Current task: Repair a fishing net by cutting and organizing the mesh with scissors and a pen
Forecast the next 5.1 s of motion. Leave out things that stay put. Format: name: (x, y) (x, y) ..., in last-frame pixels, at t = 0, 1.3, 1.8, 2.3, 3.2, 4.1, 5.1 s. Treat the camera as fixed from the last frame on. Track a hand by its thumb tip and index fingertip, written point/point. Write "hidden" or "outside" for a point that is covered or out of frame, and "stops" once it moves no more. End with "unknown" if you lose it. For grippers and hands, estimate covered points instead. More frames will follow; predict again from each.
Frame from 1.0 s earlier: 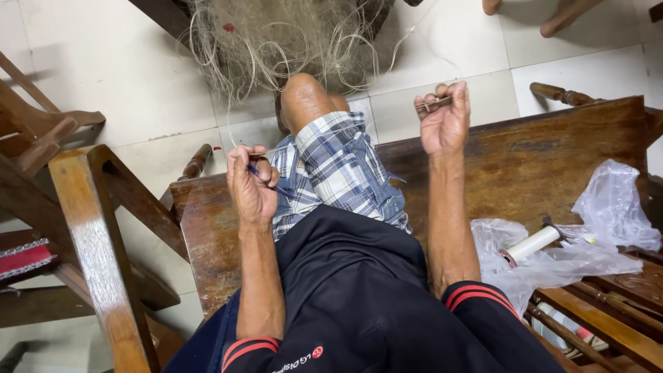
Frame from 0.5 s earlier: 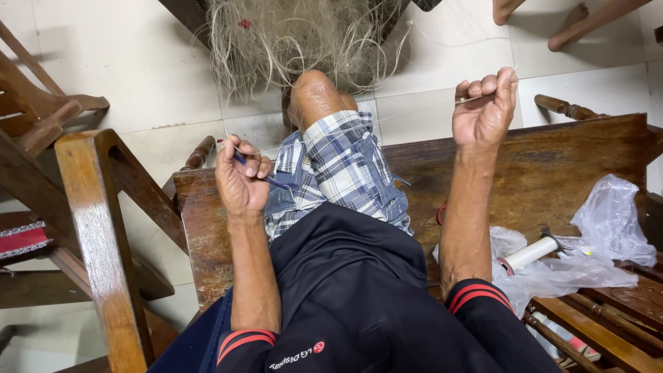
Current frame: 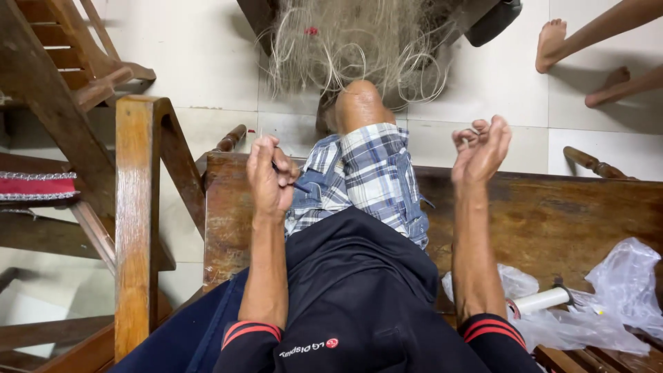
blue pen: (287, 178) (347, 146) (242, 107) (246, 159) (271, 174) (284, 175) (281, 173)
clear fishing net line: (373, 145) (407, 162) (366, 131) (369, 142) (394, 151) (420, 138) (437, 129)
left hand: (265, 138)/(271, 140) (331, 97)/(346, 107) (208, 46)/(223, 43) (217, 121)/(227, 118) (248, 136)/(256, 136) (267, 138)/(274, 139) (273, 141)/(280, 143)
right hand: (505, 117)/(500, 115) (492, 194)/(479, 196) (539, 179)/(528, 175) (530, 138)/(526, 129) (560, 122)/(548, 116) (622, 110)/(613, 108) outside/(660, 97)

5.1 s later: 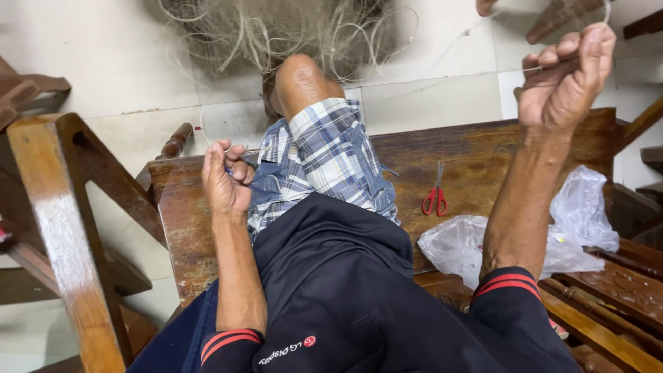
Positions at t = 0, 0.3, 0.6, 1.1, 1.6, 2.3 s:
blue pen: (234, 175) (234, 174) (241, 176) (261, 185) (275, 190) (262, 180)
clear fishing net line: (383, 100) (383, 97) (376, 92) (308, 123) (287, 168) (302, 162)
left hand: (217, 143)/(225, 143) (218, 144)/(228, 145) (224, 145)/(237, 146) (232, 145)/(243, 145) (245, 151)/(257, 150) (238, 143)/(249, 145)
right hand: (597, 26)/(590, 32) (592, 25)/(588, 32) (575, 25)/(568, 31) (474, 85)/(463, 80) (313, 159)/(304, 146) (357, 130)/(351, 116)

